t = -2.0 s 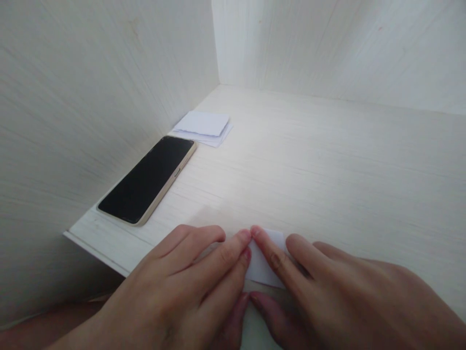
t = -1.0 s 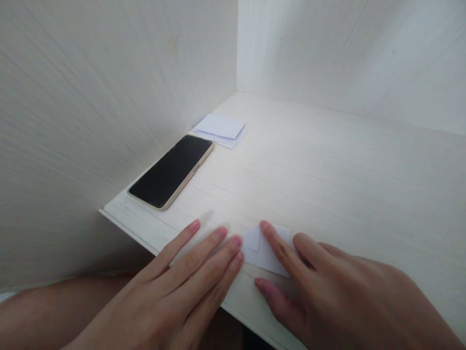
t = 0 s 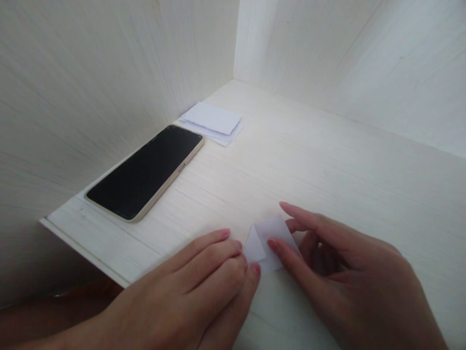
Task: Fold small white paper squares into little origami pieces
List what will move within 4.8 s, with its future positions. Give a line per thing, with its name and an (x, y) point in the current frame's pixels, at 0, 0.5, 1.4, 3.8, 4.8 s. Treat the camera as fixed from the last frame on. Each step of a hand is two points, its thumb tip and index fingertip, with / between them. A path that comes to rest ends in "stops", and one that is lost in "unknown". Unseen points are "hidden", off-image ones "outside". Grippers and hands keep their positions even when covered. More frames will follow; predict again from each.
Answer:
small folded white paper: (265, 245) (270, 243) (260, 254) (261, 265) (269, 269)
left hand: (243, 300)/(259, 270) (235, 323)/(258, 282) (227, 317)/(258, 276) (228, 282)/(269, 263) (246, 322)/(264, 271)
right hand: (284, 235)/(278, 212) (270, 231)/(269, 230) (291, 257)/(260, 250) (284, 283)/(264, 269) (300, 333)/(286, 267)

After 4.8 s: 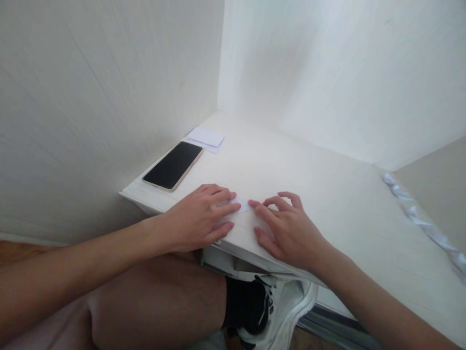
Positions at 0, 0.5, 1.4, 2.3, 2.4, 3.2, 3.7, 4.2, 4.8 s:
small folded white paper: (242, 205) (241, 212) (237, 208) (255, 239) (246, 274) (229, 319) (228, 317) (229, 311) (236, 320)
left hand: (233, 224)/(240, 209) (236, 230)/(240, 207) (249, 203)/(248, 192) (270, 266)/(253, 235) (257, 301)/(244, 262) (236, 329)/(232, 314) (235, 325)/(235, 316) (245, 339)/(231, 309) (241, 328)/(233, 313)
right hand: (256, 226)/(250, 205) (245, 230)/(247, 206) (240, 229)/(248, 203) (266, 245)/(274, 217) (260, 283)/(259, 256) (234, 337)/(215, 341) (231, 325)/(228, 339) (243, 331)/(226, 328) (238, 331)/(266, 306)

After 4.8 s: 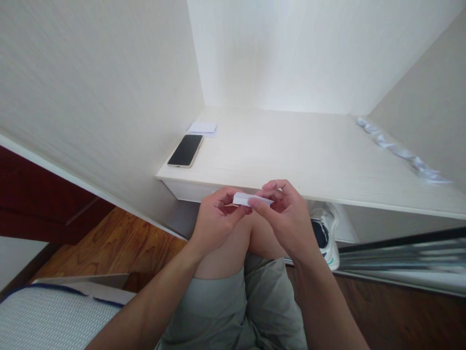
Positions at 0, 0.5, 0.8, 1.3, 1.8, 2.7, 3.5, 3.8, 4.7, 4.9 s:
small folded white paper: (249, 200) (253, 201) (253, 201) (254, 204) (263, 215) (250, 217) (226, 210) (225, 206) (205, 207) (203, 209)
left hand: (254, 205)/(248, 201) (254, 207)/(254, 202) (252, 201)/(255, 204) (252, 204)/(253, 207) (244, 208)/(241, 212) (246, 213)/(246, 219) (223, 215)/(214, 204) (215, 214)/(226, 210) (199, 210)/(205, 205) (197, 213)/(204, 207)
right hand: (250, 199)/(264, 189) (253, 202)/(265, 193) (254, 203)/(267, 198) (254, 204)/(263, 202) (268, 214)/(277, 213) (262, 218)/(266, 210) (238, 215)/(233, 216) (230, 210)/(226, 207) (210, 209)/(206, 203) (208, 213)/(202, 207)

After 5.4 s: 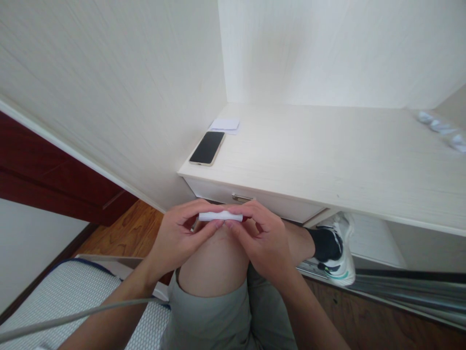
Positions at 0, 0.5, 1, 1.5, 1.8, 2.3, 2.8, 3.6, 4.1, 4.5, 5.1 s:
small folded white paper: (222, 216) (223, 215) (225, 214) (223, 217) (223, 218) (225, 224) (234, 226) (233, 223) (247, 240) (240, 255) (238, 281)
left hand: (221, 220)/(227, 211) (224, 217)/(229, 215) (228, 213)/(230, 213) (225, 217)/(229, 217) (226, 218)/(229, 217) (223, 224)/(224, 228) (235, 221)/(237, 222) (231, 212)/(224, 230) (238, 236)/(237, 237) (237, 250)/(232, 249) (241, 274)/(237, 264)
right hand: (230, 219)/(224, 213) (231, 218)/(224, 213) (229, 214)/(225, 211) (230, 217)/(225, 218) (231, 217)/(224, 219) (238, 218)/(233, 227) (242, 220)/(241, 231) (245, 229)/(240, 225) (252, 240)/(248, 248) (249, 257)/(241, 262) (249, 274)/(240, 252)

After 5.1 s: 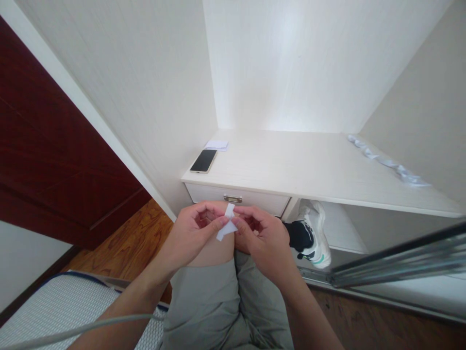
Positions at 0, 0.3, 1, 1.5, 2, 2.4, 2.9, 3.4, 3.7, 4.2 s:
small folded white paper: (229, 223) (229, 223) (224, 200) (228, 196) (227, 196) (229, 202) (232, 206) (233, 209) (234, 212) (234, 214)
left hand: (230, 216)/(228, 216) (229, 215)/(228, 217) (224, 197)/(221, 205) (231, 192)/(226, 201) (227, 192)/(224, 193) (231, 200)/(227, 201) (231, 207)/(234, 206) (232, 208)/(234, 211) (233, 209)/(234, 214) (230, 211)/(233, 216)
right hand: (234, 217)/(229, 209) (232, 215)/(228, 221) (225, 196)/(222, 201) (232, 191)/(228, 195) (229, 192)/(227, 189) (228, 193)/(226, 192) (232, 198)/(232, 199) (229, 202)/(235, 202) (230, 204)/(235, 206) (233, 208)/(229, 206)

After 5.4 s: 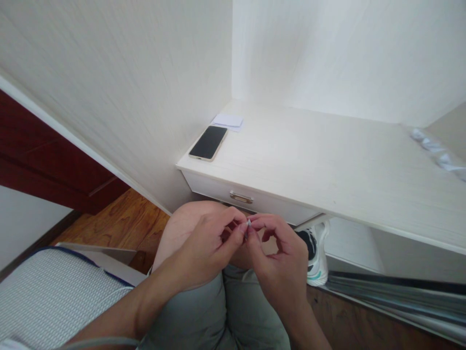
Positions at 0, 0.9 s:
small folded white paper: (248, 227) (246, 252)
left hand: (246, 225)/(252, 230) (252, 234)/(245, 239)
right hand: (252, 226)/(249, 230) (243, 239)/(250, 233)

